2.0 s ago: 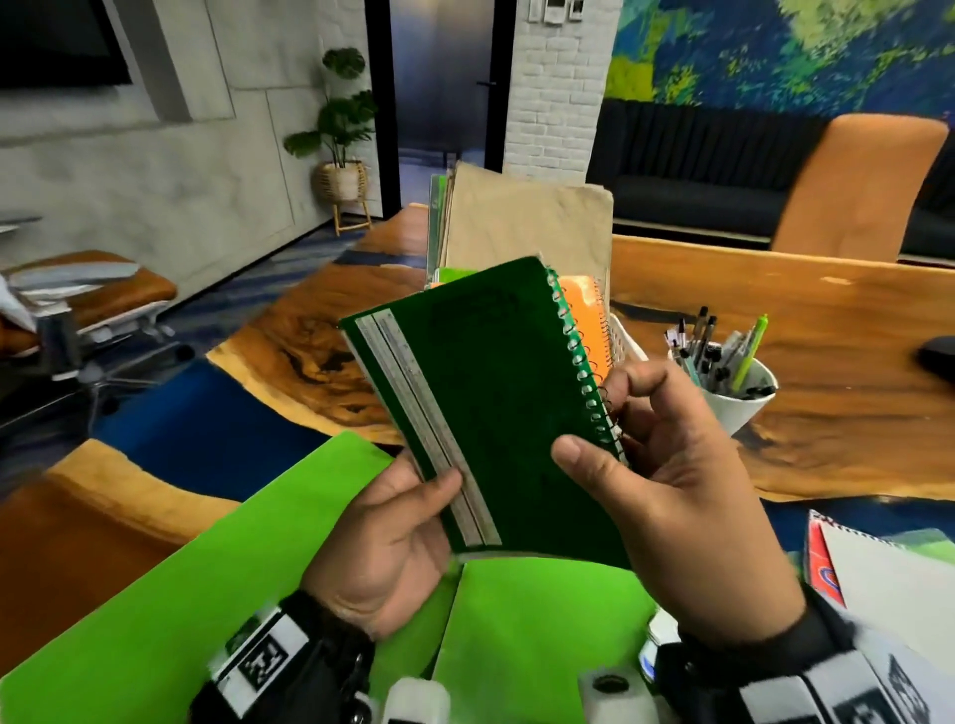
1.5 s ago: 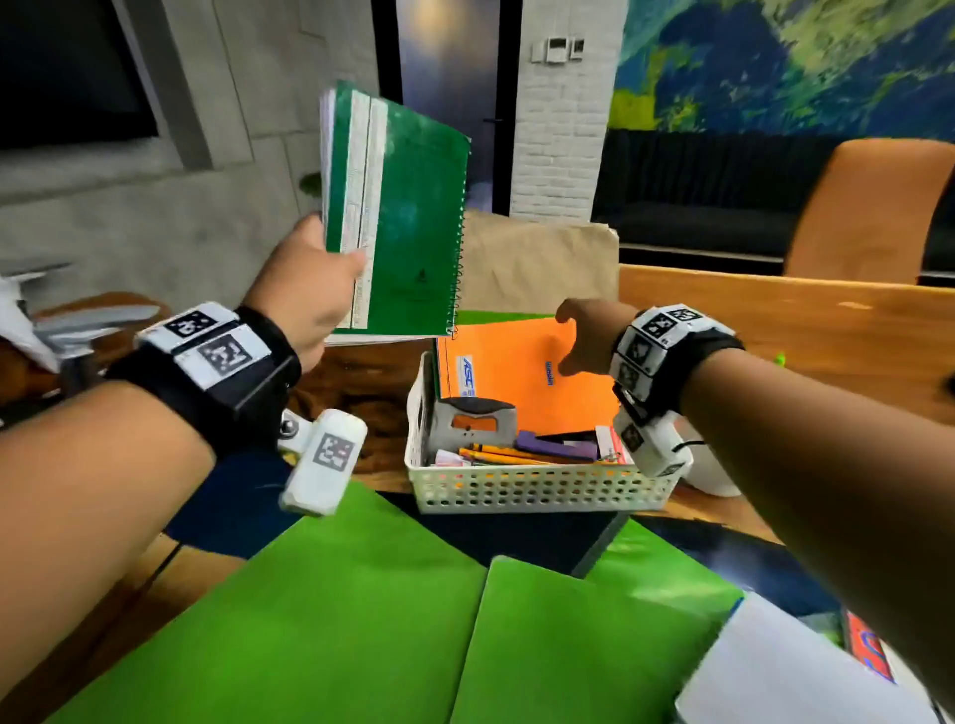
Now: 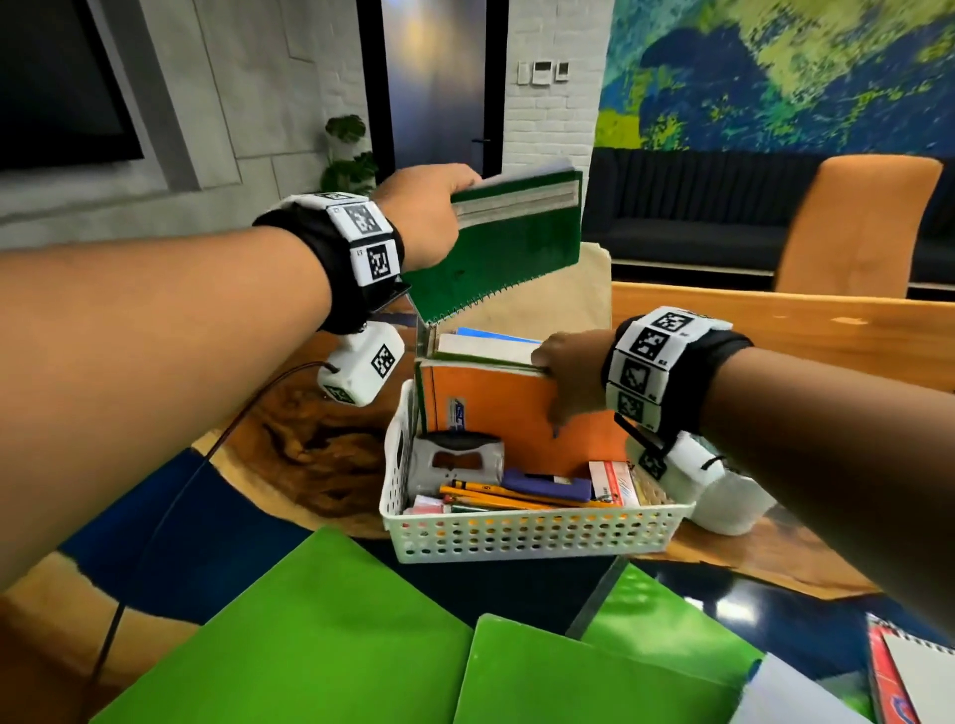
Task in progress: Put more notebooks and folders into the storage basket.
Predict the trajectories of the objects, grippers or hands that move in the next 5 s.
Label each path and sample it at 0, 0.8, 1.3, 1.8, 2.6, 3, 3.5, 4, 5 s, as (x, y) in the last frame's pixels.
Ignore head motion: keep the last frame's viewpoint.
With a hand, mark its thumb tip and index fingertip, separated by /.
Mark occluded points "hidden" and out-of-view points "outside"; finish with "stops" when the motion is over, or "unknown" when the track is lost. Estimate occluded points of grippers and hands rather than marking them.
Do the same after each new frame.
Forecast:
dark green spiral notebook: (498, 242) (495, 265) (529, 339) (493, 334) hidden hidden hidden hidden hidden
blue spiral notebook: (791, 699) (791, 699) (791, 699) (791, 699) (791, 699) (791, 699) (791, 699) (653, 711) (506, 615)
stack of brown envelopes and folders: (545, 299) (545, 299) (545, 299) (545, 299) (517, 268) stops
left hand: (443, 214)/(485, 201) (448, 238)/(483, 214) (513, 358)/(506, 323) (450, 315)/(407, 277) (429, 339)/(436, 339) (436, 330)/(438, 336) (464, 538)/(495, 528) (522, 694)/(543, 630) (447, 621)/(513, 584)
right hand: (553, 421)/(549, 381) (566, 406)/(537, 380) (573, 379)/(564, 334) (551, 396)/(546, 345) (536, 416)/(515, 342) (529, 396)/(531, 315) outside/(643, 640) (615, 615)/(613, 536) outside/(522, 604)

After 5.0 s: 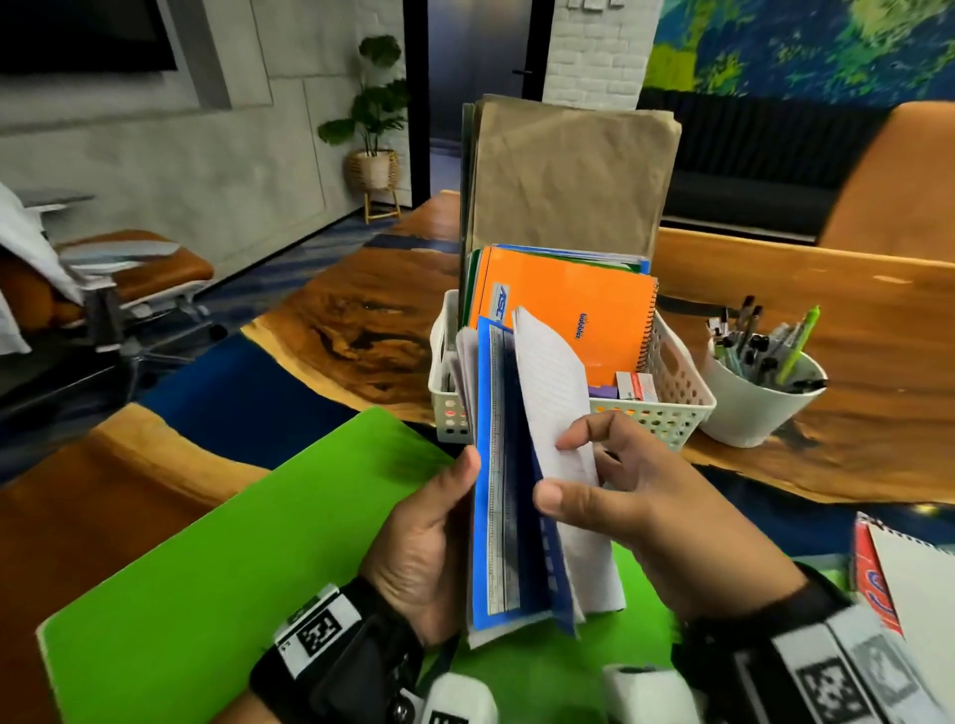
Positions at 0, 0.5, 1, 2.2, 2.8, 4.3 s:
blue spiral notebook: (534, 478) (574, 425) (459, 436) (582, 318) (616, 325) (626, 296)
yellow spiral notebook: outside outside outside outside outside (585, 476)
left hand: (495, 453)/(545, 448) (424, 468)/(478, 414) (426, 451)/(490, 436) (540, 285)/(554, 276) (581, 292)/(600, 237) (478, 441)/(482, 409)
right hand: (533, 504)/(557, 448) (730, 442)/(704, 382) (561, 524)/(522, 429) (662, 429)/(655, 398) (653, 424)/(656, 399) (637, 451)/(606, 437)

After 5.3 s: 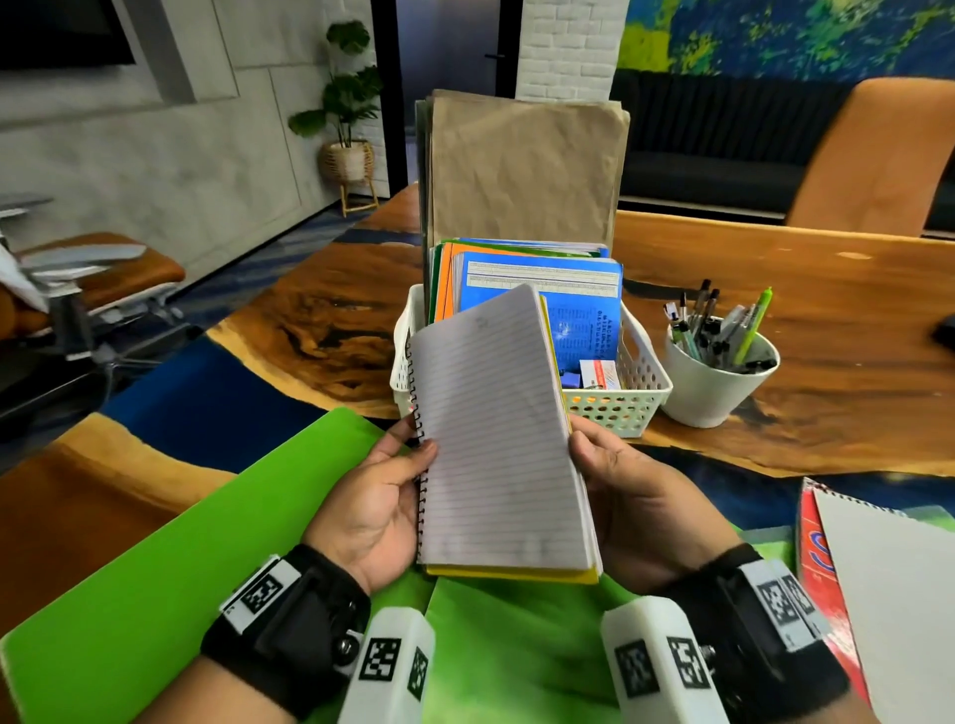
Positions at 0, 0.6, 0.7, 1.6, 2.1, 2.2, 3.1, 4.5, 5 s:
yellow spiral notebook: (500, 440) (503, 438) (505, 438) (510, 373) (517, 422) (505, 414) (503, 299) (512, 286) (512, 286)
left hand: (441, 451)/(442, 415) (430, 436)/(427, 396) (435, 436)/(434, 401) (395, 394)/(416, 345) (479, 422)/(479, 390) (464, 428)/(466, 383) (334, 409)/(345, 399) (336, 409)/(350, 397) (470, 437)/(504, 428)
right hand: (563, 443)/(513, 418) (559, 446)/(560, 453) (562, 453)/(557, 445) (661, 395)/(656, 350) (575, 423)/(574, 378) (556, 431)/(565, 370) (537, 270)/(527, 239) (535, 286)/(536, 201) (851, 564)/(792, 459)

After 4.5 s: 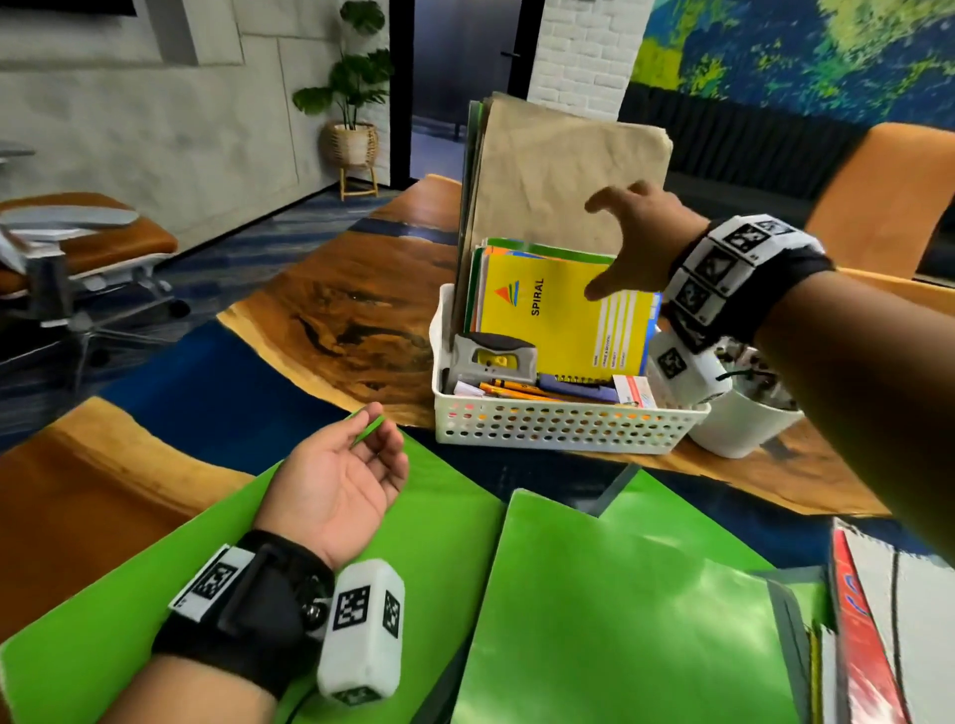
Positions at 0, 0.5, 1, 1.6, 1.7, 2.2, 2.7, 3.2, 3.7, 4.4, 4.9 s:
yellow spiral notebook: (564, 313) (564, 313) (564, 313) (564, 313) (564, 313) (564, 313) (564, 313) (564, 313) (563, 317) (539, 338) (533, 336)
red steno notebook: (895, 627) (895, 627) outside (567, 492) (568, 483) (576, 518) (554, 412) (476, 297) (287, 127) (585, 248) (605, 266)
left hand: (370, 416)/(385, 405) (536, 466)/(566, 458) (560, 517)/(579, 506) (488, 459)/(505, 431) (479, 451)/(508, 425) (475, 440)/(504, 419) (472, 372)/(495, 343) (403, 318)/(318, 256) (262, 171)/(252, 143) (561, 236)/(611, 221) (533, 259)/(560, 284)
right hand: (584, 305)/(591, 216) (895, 617)/(829, 502) (764, 680)/(793, 548) (652, 584)/(675, 511) (647, 577)/(661, 540) outside/(855, 264) (673, 376)/(663, 300) (559, 273)/(545, 230) (563, 299)/(578, 244) (573, 340)/(572, 297) (574, 317)/(569, 276)

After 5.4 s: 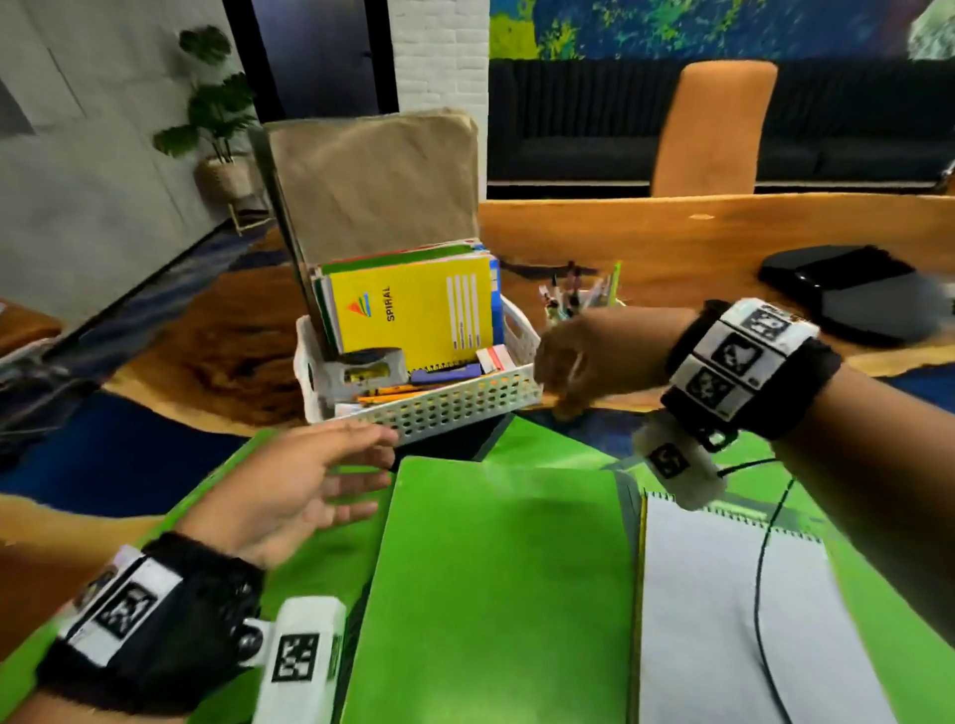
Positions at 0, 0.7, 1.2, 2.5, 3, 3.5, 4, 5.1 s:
yellow steno notebook: (746, 620) (667, 647) (417, 468) (435, 474) (430, 473) (406, 470) (376, 597) (284, 586)
left hand: (382, 437)/(401, 446) (501, 572)/(499, 543) (394, 499)/(384, 464) (361, 477)/(390, 459) (355, 481)/(380, 456) (341, 476)/(339, 427) (364, 484)/(356, 418) (234, 398)/(240, 352)
right hand: (558, 415)/(545, 384) (596, 497)/(589, 429) (499, 502)/(499, 461) (549, 458)/(552, 451) (520, 478)/(520, 437) unknown

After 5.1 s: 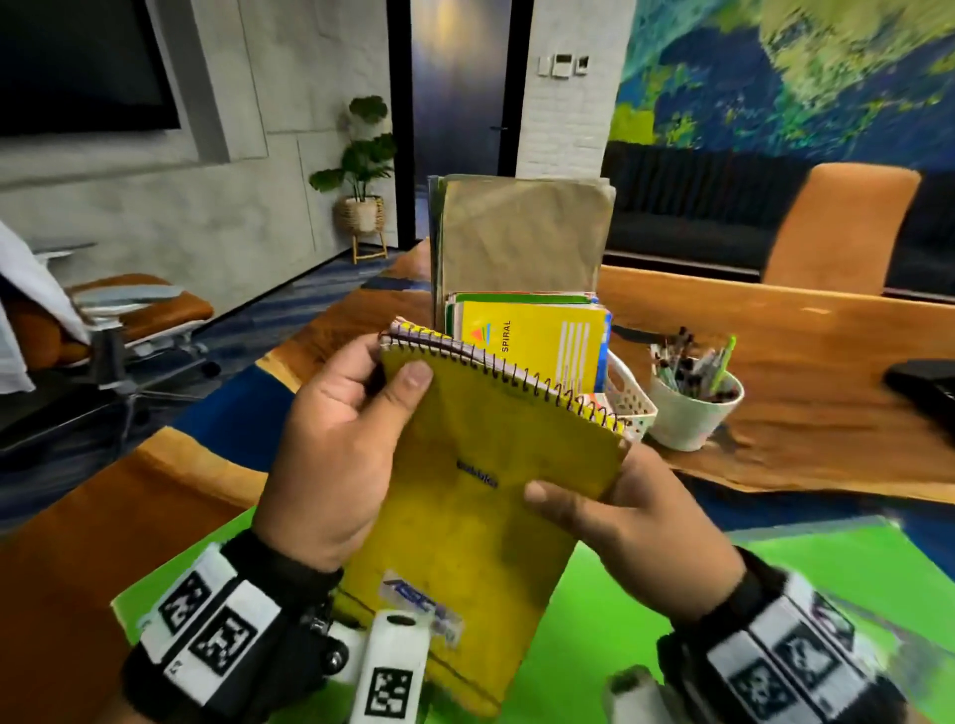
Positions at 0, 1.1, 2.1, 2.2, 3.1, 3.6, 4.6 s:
yellow spiral notebook: (533, 343) (516, 347) (517, 362) (512, 363) (537, 362) stops
yellow steno notebook: (477, 508) (514, 195) (554, 308) (553, 308) (527, 308) stops
green folder with grey spine: (897, 650) (897, 650) (897, 650) (897, 650) (897, 650) outside outside
left hand: (429, 369)/(437, 336) (457, 189)/(463, 174) (539, 310)/(541, 307) (542, 309)/(539, 298) (497, 611)/(503, 591) (487, 658)/(497, 643) outside
right hand: (520, 493)/(512, 455) (551, 343)/(549, 308) (543, 380)/(540, 324) (547, 373)/(541, 322) outside/(769, 657) outside (612, 692)/(629, 580)

